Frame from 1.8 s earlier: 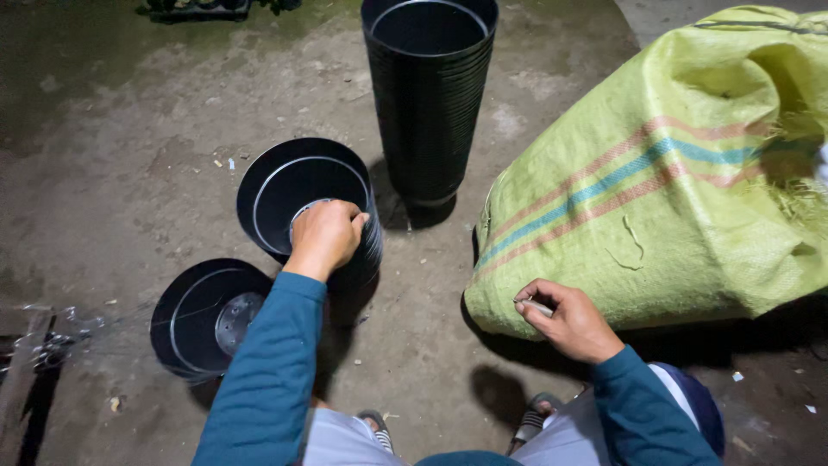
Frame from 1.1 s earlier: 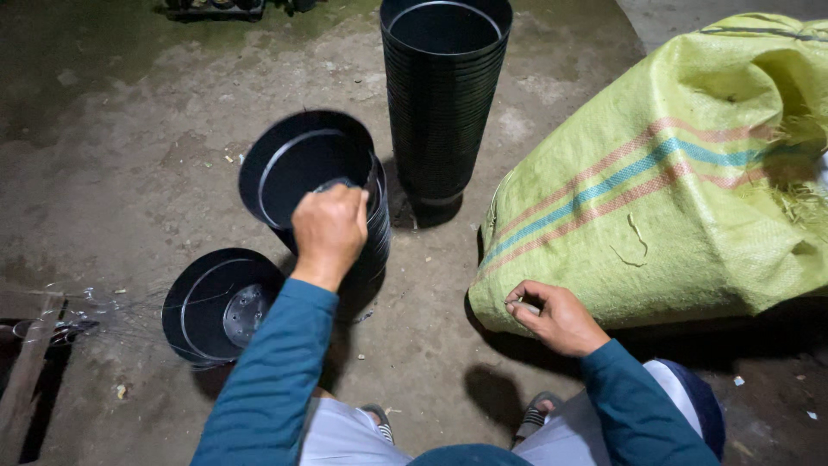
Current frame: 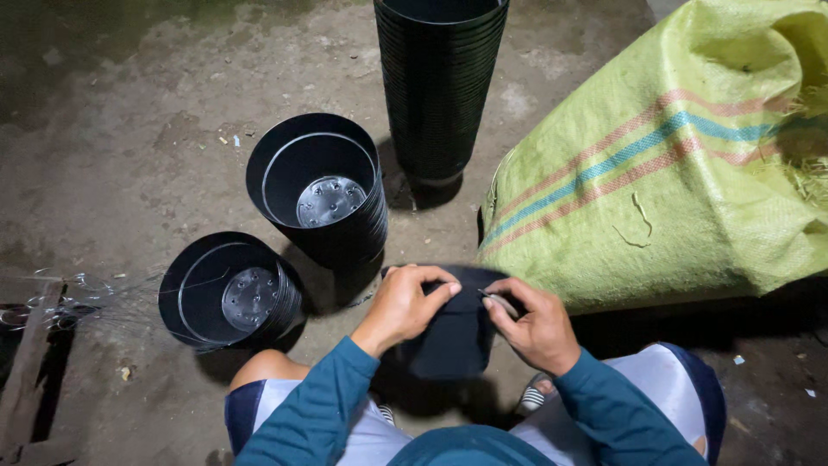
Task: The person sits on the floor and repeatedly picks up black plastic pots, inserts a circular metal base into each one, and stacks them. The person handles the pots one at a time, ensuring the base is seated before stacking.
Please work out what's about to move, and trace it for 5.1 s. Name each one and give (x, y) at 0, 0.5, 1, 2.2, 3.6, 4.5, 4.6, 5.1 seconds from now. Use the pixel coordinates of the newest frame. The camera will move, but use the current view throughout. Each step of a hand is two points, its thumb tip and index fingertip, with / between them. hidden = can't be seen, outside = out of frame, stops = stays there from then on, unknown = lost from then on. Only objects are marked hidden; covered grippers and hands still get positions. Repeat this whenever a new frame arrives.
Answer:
black plastic pot: (446, 324) (440, 299) (437, 295) (434, 262) (431, 307) (419, 303) (413, 291) (415, 303)
small pointed hand tool: (501, 304) (486, 305) (486, 307) (512, 284) (463, 311) stops
left hand: (452, 291)/(448, 288) (451, 290)/(449, 283) (451, 296)/(452, 286) (473, 314)/(477, 302) (435, 303)/(436, 294) (438, 313)/(440, 303) (437, 315)/(440, 305) (438, 321)/(441, 310)
right hand: (489, 304)/(491, 291) (472, 301)/(474, 293) (472, 305)/(474, 297) (489, 281)/(506, 297) (453, 309)/(454, 297) (450, 319)/(454, 306) stops

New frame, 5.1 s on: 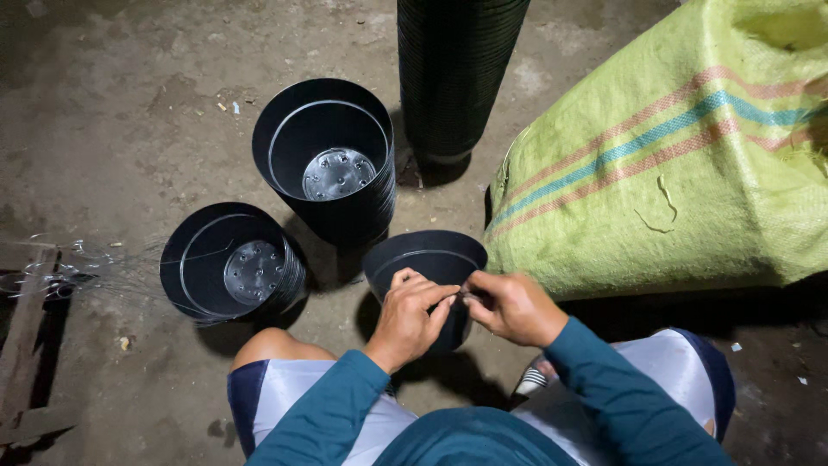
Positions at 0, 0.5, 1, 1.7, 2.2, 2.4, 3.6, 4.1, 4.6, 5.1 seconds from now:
black plastic pot: (427, 282) (424, 255) (504, 293) (458, 297) (440, 290) (435, 288) (425, 283) (494, 185) outside outside
small pointed hand tool: (474, 298) (563, 251) (557, 230) (548, 226) (478, 300) (478, 301) (469, 310) (629, 256) (576, 260) (550, 274)
left hand: (450, 301)/(453, 290) (460, 300)/(463, 286) (478, 373)/(486, 358) (461, 320)/(463, 313) (445, 290)/(446, 286) (446, 291)/(446, 285) (454, 313)/(454, 303) (497, 255)/(507, 236) outside (388, 169)/(379, 174)
right hand: (467, 304)/(470, 290) (534, 248)/(536, 253) (539, 238)/(535, 235) (532, 222)/(524, 210) (466, 298)/(468, 286) (465, 299)/(467, 287) (460, 311)/(469, 305) (613, 261)/(605, 258) (568, 264)/(566, 263) (536, 277)/(536, 280)

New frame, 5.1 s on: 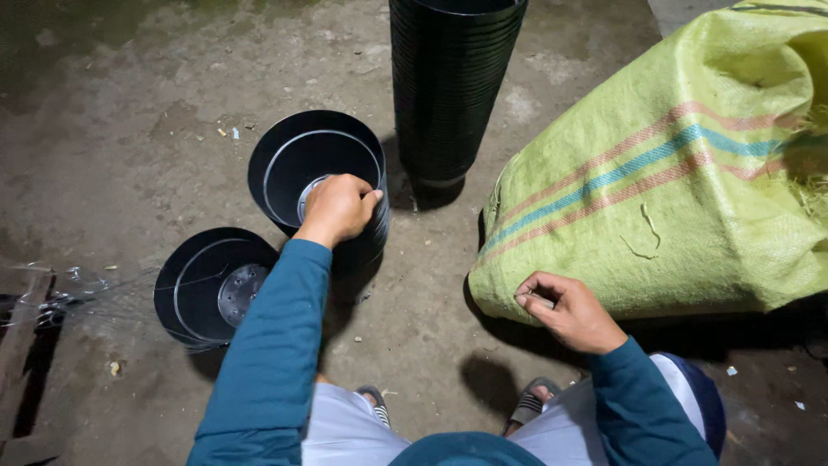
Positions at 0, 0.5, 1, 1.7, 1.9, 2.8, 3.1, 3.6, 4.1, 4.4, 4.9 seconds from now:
black plastic pot: (317, 173) (302, 153) (459, 215) (450, 294) (443, 282) (424, 272) (434, 267) (492, 300) (431, 310) (427, 311) (419, 308)
small pointed hand tool: (537, 299) (527, 293) (555, 286) (498, 303) (495, 304) (529, 295) (513, 291) (560, 251) (483, 307) (463, 317) (460, 318)
left hand: (378, 195)/(369, 199) (371, 173)/(363, 184) (480, 243)/(478, 233) (466, 288)/(468, 280) (465, 295)/(468, 283) (444, 315)/(448, 301) (475, 331)/(485, 310) (446, 381)/(461, 369) (437, 304)/(437, 294) (436, 307)/(438, 297) (439, 310)/(441, 300)
right hand: (523, 302)/(523, 304) (514, 297)/(512, 296) (537, 278)/(541, 262) (485, 299)/(488, 286) (482, 302)/(486, 291) (517, 295)/(510, 293) (494, 291)/(504, 299) (546, 267)/(553, 265) (479, 306)/(479, 293) (455, 316)/(456, 305) (452, 319)/(454, 307)

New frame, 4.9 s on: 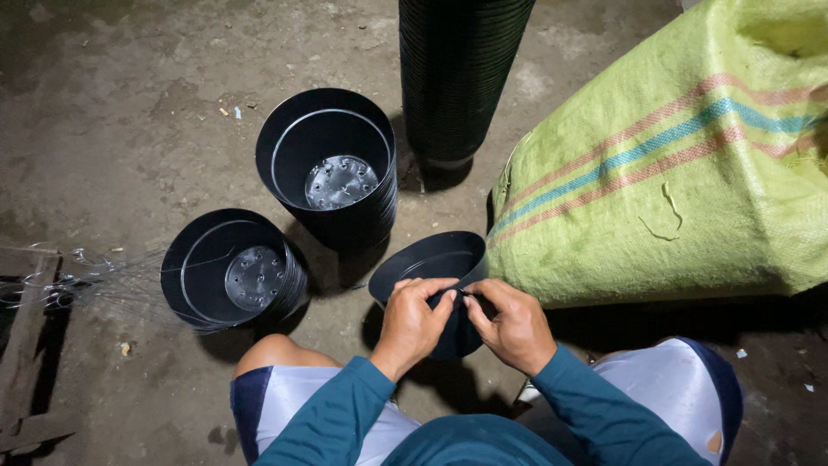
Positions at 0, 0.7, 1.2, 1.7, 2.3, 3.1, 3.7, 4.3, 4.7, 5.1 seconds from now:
black plastic pot: (435, 290) (423, 274) (439, 272) (514, 309) (511, 304) (436, 296) (422, 288) (438, 287) (541, 89) outside
small pointed hand tool: (475, 300) (472, 303) (570, 268) (566, 232) (553, 221) (469, 299) (461, 304) (475, 305) (618, 241) (566, 262)
left hand: (454, 293)/(455, 283) (457, 309)/(461, 295) (470, 318)/(475, 303) (499, 397)/(509, 370) (472, 384)/(482, 373) (441, 291)/(442, 282) (444, 301)/(445, 290) (460, 312)/(462, 298) (515, 197)/(543, 166) outside
right hand: (467, 301)/(469, 289) (467, 309)/(477, 300) (550, 273)/(547, 276) (543, 249)/(559, 251) (528, 238)/(545, 241) (460, 298)/(461, 286) (459, 309)/(461, 298) (474, 312)/(482, 303) (608, 245)/(598, 241) (553, 262)/(552, 262)

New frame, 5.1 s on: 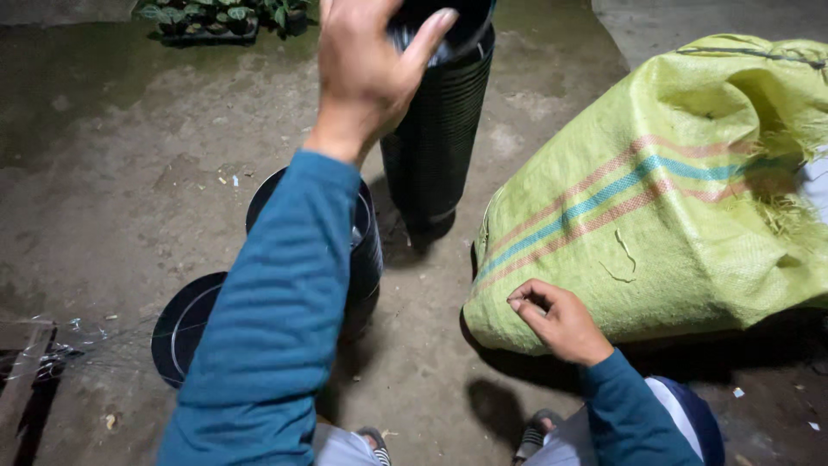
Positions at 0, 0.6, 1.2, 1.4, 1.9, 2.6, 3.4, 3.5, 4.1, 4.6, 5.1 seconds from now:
black plastic pot: (437, 19) (413, 52) (413, 52) (413, 52) (413, 52) (413, 52) (413, 52) hidden hidden hidden hidden
black plastic pot: (310, 223) (306, 216) (278, 187) (319, 177) (436, 321) (416, 310) (399, 298) (398, 293) (474, 313) (413, 331) (401, 327)
small pointed hand tool: (528, 304) (508, 311) (503, 304) (543, 277) (481, 321) (469, 327) (517, 304) (530, 292) (558, 267) (487, 301) (445, 334)
left hand: (432, 33)/(415, 10) (366, 234)/(357, 236) (342, 201)/(338, 201) (358, 206)/(357, 194) (445, 308)/(447, 301) (446, 325)/(447, 316) (435, 336)/(437, 323) (444, 336)/(445, 322) (428, 393)/(441, 381) (426, 327)/(424, 319) (420, 329)/(422, 320)
right hand: (516, 304)/(516, 304) (492, 312)/(494, 314) (491, 305)/(492, 302) (524, 277)/(525, 269) (471, 319)/(472, 304) (460, 329)/(467, 320) (503, 309)/(500, 312) (501, 297)/(508, 308) (540, 286)/(554, 284) (481, 305)/(482, 295) (439, 336)/(439, 323)

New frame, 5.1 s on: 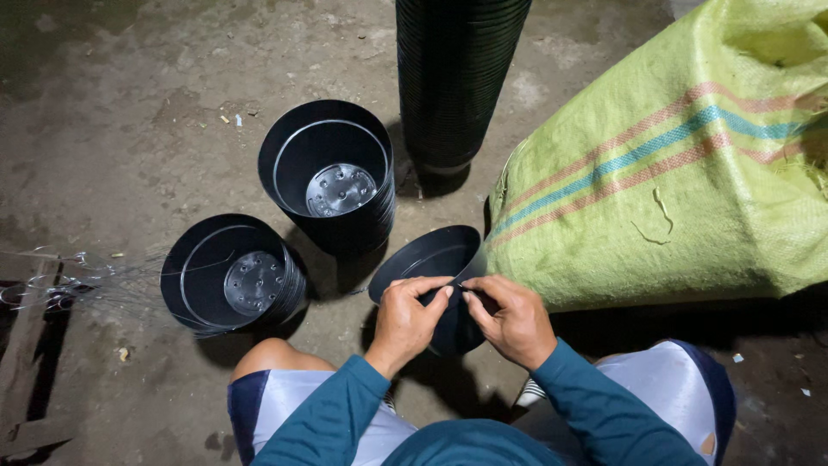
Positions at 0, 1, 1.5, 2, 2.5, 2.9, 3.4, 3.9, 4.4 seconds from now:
black plastic pot: (435, 286) (424, 285) (417, 274) (435, 259) (517, 298) (502, 286) (437, 290) (435, 296) (424, 283)
small pointed hand tool: (475, 295) (471, 298) (467, 298) (555, 262) (576, 227) (574, 212) (475, 301) (473, 302) (468, 311)
left hand: (448, 290)/(449, 281) (449, 296)/(449, 287) (454, 304)/(455, 292) (465, 311)/(468, 297) (490, 381)/(498, 364) (471, 361)/(486, 349) (446, 293)/(447, 284) (448, 297)/(449, 289) (454, 312)/(456, 301)
right hand: (468, 297)/(469, 284) (464, 304)/(465, 291) (462, 303)/(472, 297) (530, 266)/(537, 274) (551, 239)/(566, 240) (550, 217)/(564, 229) (468, 300)/(468, 286) (466, 304)/(466, 290) (462, 316)/(472, 306)

